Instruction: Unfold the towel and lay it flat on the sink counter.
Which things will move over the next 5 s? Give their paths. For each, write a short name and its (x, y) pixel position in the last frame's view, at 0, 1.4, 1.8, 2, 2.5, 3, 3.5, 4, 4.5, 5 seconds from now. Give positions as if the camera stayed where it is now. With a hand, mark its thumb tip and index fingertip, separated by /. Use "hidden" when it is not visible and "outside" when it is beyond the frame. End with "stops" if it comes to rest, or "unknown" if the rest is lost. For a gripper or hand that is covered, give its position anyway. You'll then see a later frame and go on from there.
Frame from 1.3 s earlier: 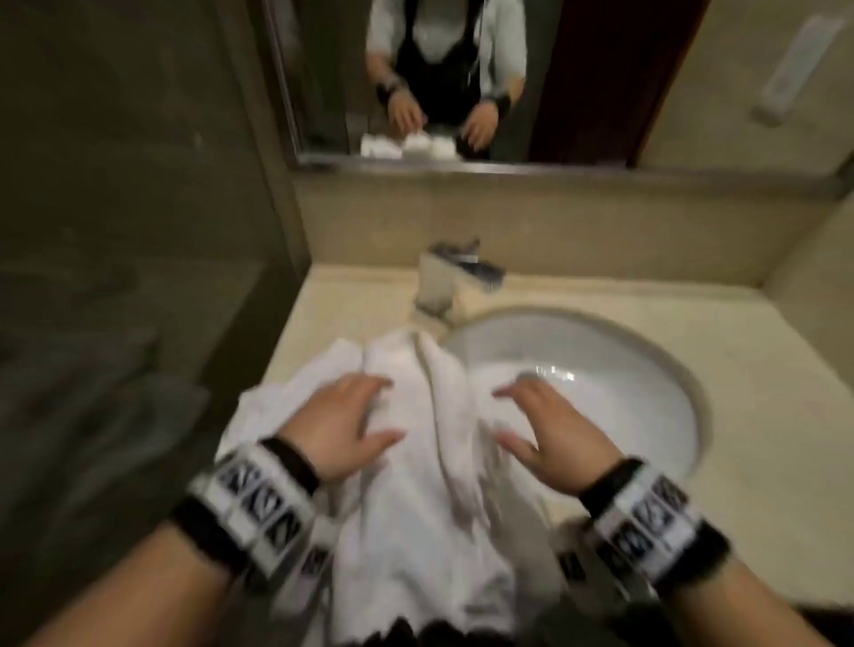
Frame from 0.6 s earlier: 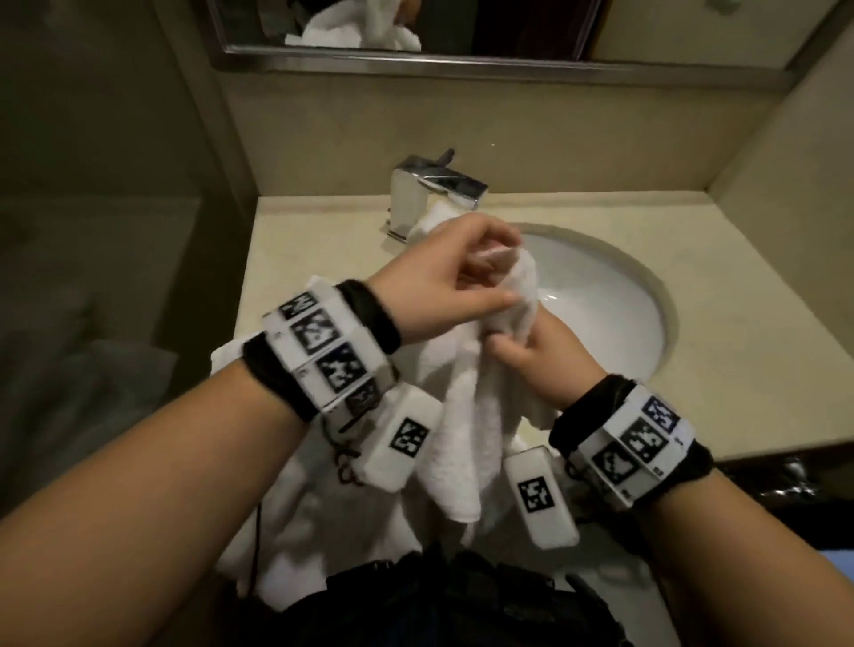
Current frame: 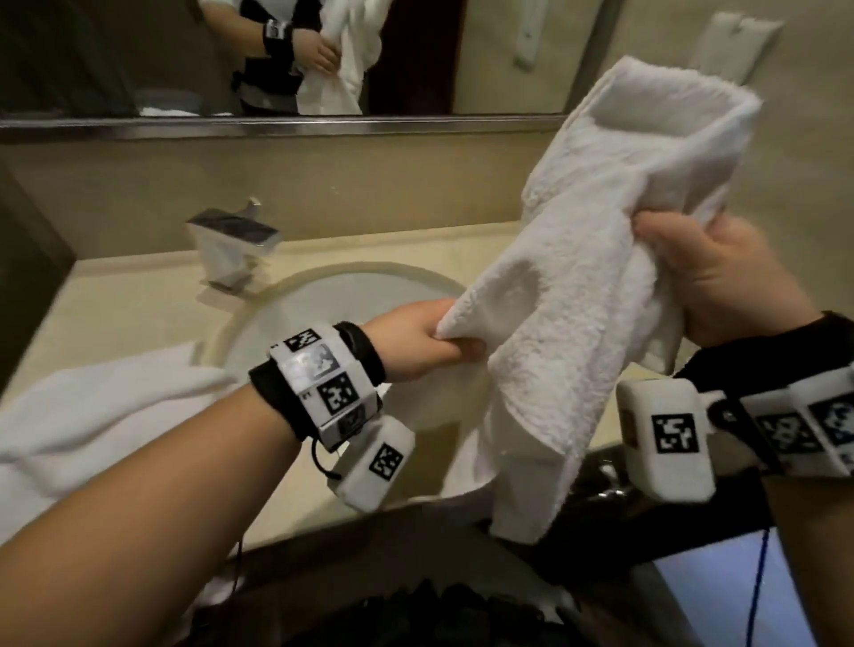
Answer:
white towel with red flower logo: (587, 293) (603, 355) (657, 348) (631, 349) (589, 344) (532, 280) (470, 314) (477, 317) (513, 333) (526, 337)
left hand: (491, 350)/(495, 319) (632, 242)/(635, 250) (645, 259)/(649, 214) (598, 184)/(600, 186) (426, 166)/(455, 155) (362, 136)/(370, 154) (348, 236)/(347, 250) (368, 233)/(356, 230) (508, 409)/(501, 399) (459, 404)/(459, 386)
right hand: (624, 217)/(609, 205) (593, 350)/(608, 310) (695, 195)/(696, 216) (665, 314)/(661, 284) (758, 249)/(737, 245) (631, 99)/(630, 116) (533, 225)/(544, 230) (548, 236)/(557, 235) (558, 399)/(555, 391) (587, 394)/(582, 399)

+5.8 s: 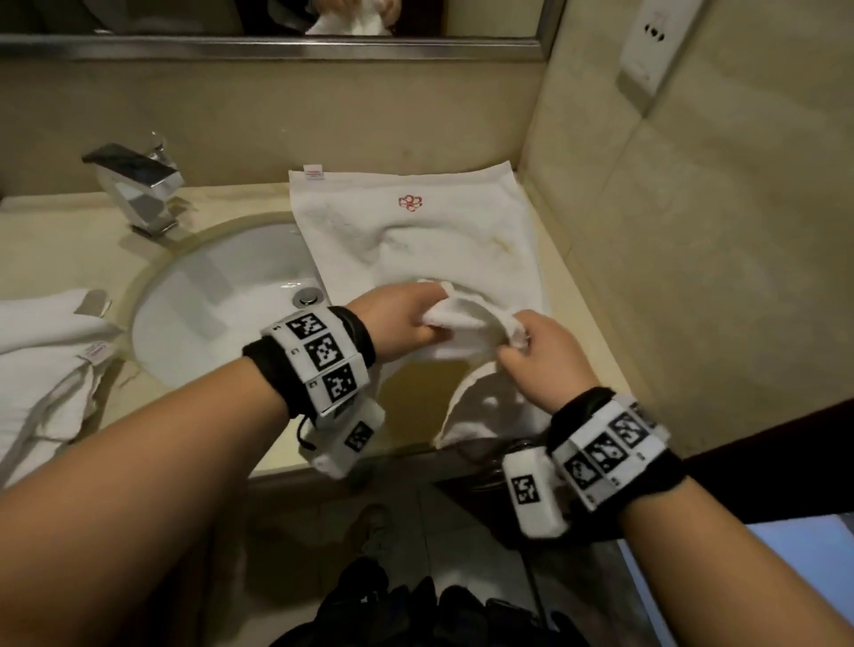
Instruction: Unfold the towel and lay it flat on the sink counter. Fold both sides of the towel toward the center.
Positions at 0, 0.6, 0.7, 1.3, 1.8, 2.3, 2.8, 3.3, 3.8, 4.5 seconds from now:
white towel with red flower logo: (434, 273) (434, 345) (431, 342) (425, 333) (419, 314) (413, 300) (411, 300) (426, 325) (414, 329) (406, 300)
left hand: (452, 327)/(441, 315) (351, 453)/(334, 459) (337, 421)/(324, 413) (309, 436)/(310, 433) (301, 254)/(283, 257) (294, 245)/(291, 246) (299, 228)/(286, 224) (306, 422)/(320, 403) (313, 419)/(335, 413) (332, 380)/(357, 378)
right hand: (501, 344)/(503, 336) (551, 402)/(533, 401) (552, 396)/(552, 386) (573, 373)/(578, 380) (514, 240)/(516, 237) (523, 236)/(523, 238) (508, 222)/(513, 222) (561, 390)/(566, 391) (452, 404)/(455, 407) (370, 422)/(375, 407)

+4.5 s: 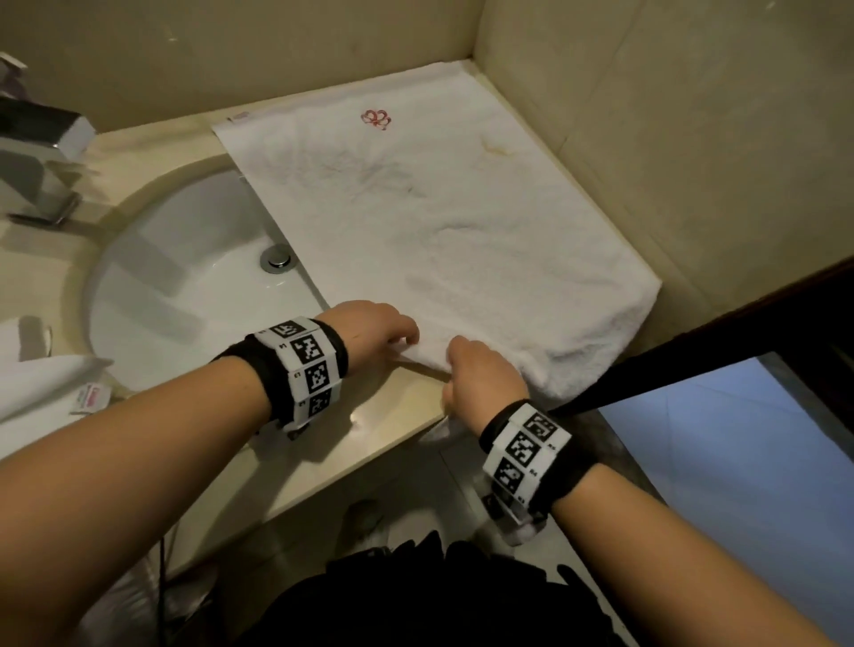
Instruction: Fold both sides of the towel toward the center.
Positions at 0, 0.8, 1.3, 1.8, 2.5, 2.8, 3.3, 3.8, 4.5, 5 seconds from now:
white towel with red flower logo: (454, 233) (467, 247) (507, 225) (495, 210) (449, 165) (458, 151) (485, 183) (473, 177) (475, 182) (480, 183)
left hand: (396, 343)/(416, 333) (414, 290)/(419, 290) (530, 193)/(530, 191) (505, 192)/(511, 191) (299, 127)/(317, 130) (325, 27)/(339, 23) (388, 113)/(370, 117) (390, 117)/(371, 114) (394, 98)/(371, 103) (399, 101)/(374, 106)
right hand: (454, 373)/(449, 356) (611, 390)/(596, 393) (730, 323)/(708, 322) (600, 239)/(605, 218) (407, 161)/(403, 157) (452, 73)/(457, 90) (507, 124)/(515, 122) (484, 89)/(474, 90) (486, 99)/(478, 93) (495, 107)/(505, 100)

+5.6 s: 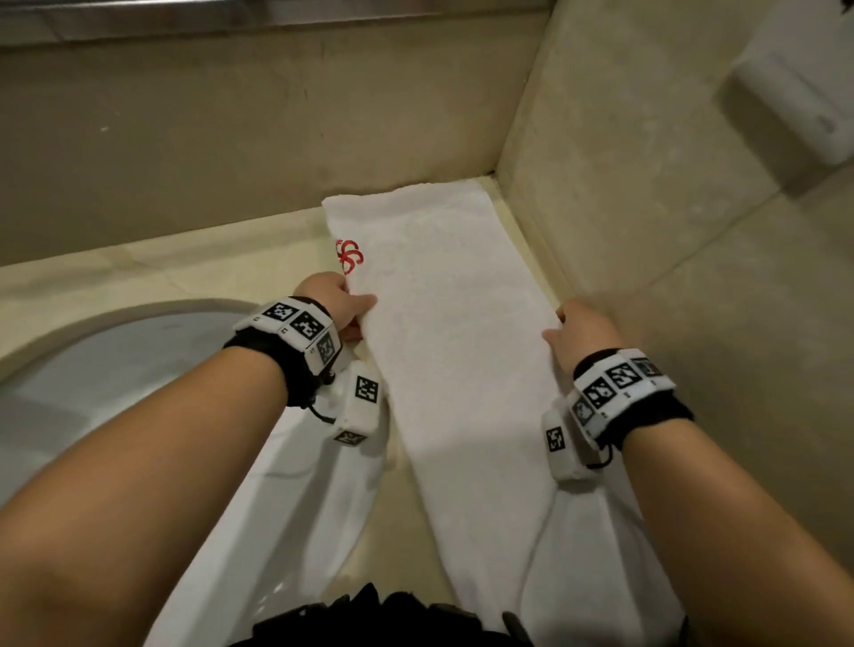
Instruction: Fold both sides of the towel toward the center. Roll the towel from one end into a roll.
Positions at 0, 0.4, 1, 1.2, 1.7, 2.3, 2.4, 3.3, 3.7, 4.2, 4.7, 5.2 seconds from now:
white towel with red flower logo: (480, 394) (481, 403) (475, 433) (468, 445) (480, 450) (476, 480) (477, 489) (484, 541) (480, 526) (485, 555) (479, 544) (497, 569)
left hand: (376, 293)/(362, 301) (428, 399)/(419, 392) (417, 463)/(413, 457) (415, 480)/(412, 474) (439, 533)/(434, 514) (415, 567)/(407, 565) (426, 597)/(419, 581) outside outside outside outside outside
right hand: (545, 330)/(561, 318) (589, 394)/(563, 378) (577, 432)/(559, 427) (562, 432)/(561, 424) (612, 508)/(582, 474) (625, 507)/(600, 495) (602, 569)/(593, 535) (640, 624)/(653, 639) (627, 623)/(625, 640) (600, 644)/outside (611, 646)/outside (614, 566)/(608, 556)

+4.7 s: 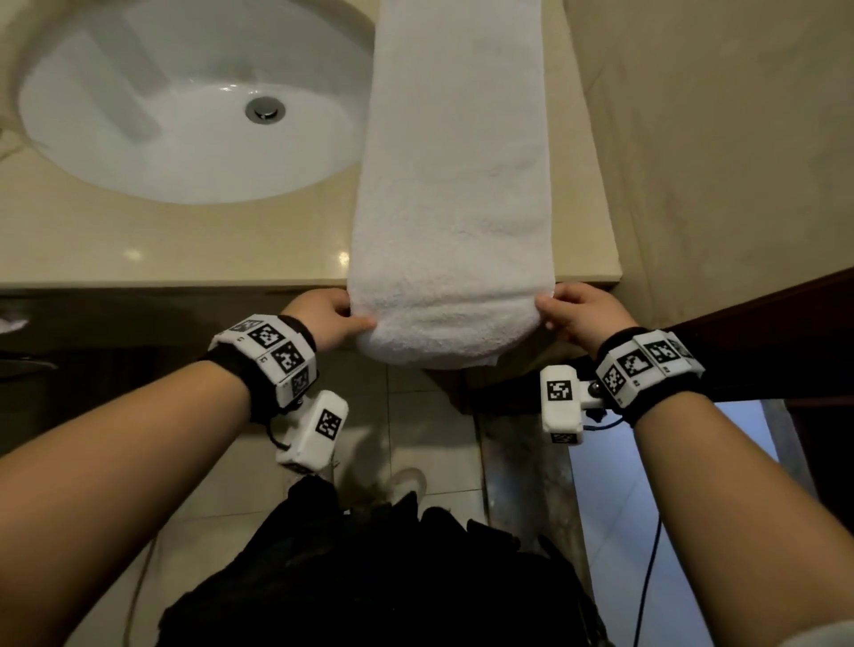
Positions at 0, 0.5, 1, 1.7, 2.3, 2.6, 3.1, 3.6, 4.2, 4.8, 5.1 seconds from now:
white towel with red flower logo: (454, 160) (462, 145) (455, 119) (453, 100) (459, 137) (461, 71) (452, 51) (455, 62) (455, 75) (460, 94) (464, 82)
left hand: (376, 319)/(367, 310) (353, 215)/(340, 229) (401, 16)/outside outside (389, 8)/(393, 4) outside outside outside (392, 64)/(403, 55) (402, 265)/(409, 253) (430, 258)/(419, 224)
right hand: (533, 297)/(539, 304) (553, 197)/(551, 196) (492, 31)/(496, 13) (508, 2)/(517, 11) (515, 55)/(530, 30) outside outside outside (516, 16)/(514, 7) (447, 309)/(456, 271) (471, 254)/(461, 249)

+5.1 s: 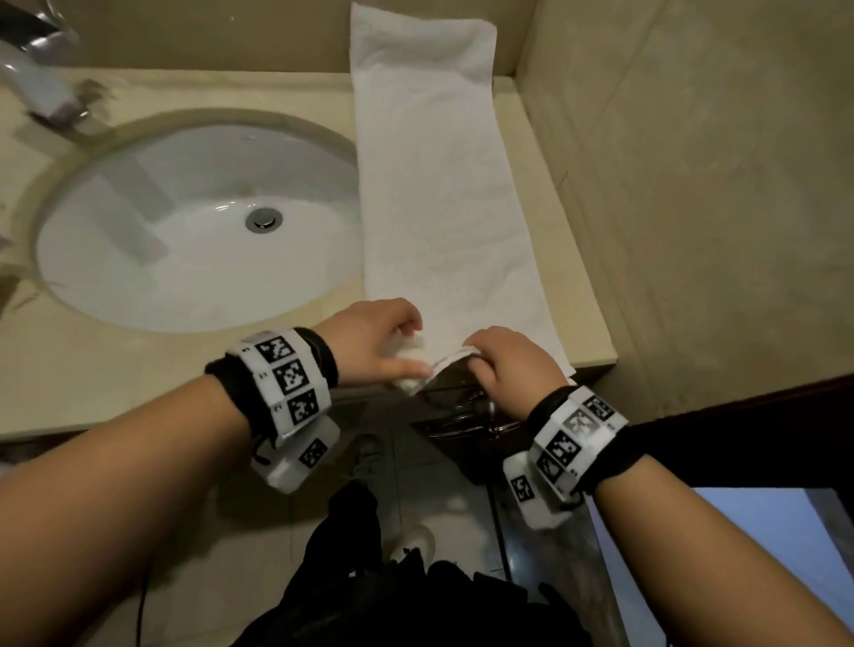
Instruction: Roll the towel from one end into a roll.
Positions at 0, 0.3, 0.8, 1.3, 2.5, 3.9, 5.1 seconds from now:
white towel with red flower logo: (447, 207) (439, 197) (436, 196) (438, 183) (425, 157) (438, 146) (448, 199)
left hand: (430, 370)/(417, 333) (410, 334)/(419, 323) (388, 320)/(395, 307) (381, 325)/(394, 305) (380, 244)/(381, 241) (423, 229)/(418, 195) (435, 266)/(428, 219)
right hand: (469, 356)/(458, 350) (465, 347)/(468, 340) (519, 333)/(522, 307) (510, 331)/(500, 319) (473, 298)/(469, 266) (468, 211)/(466, 213) (463, 234)/(469, 235)

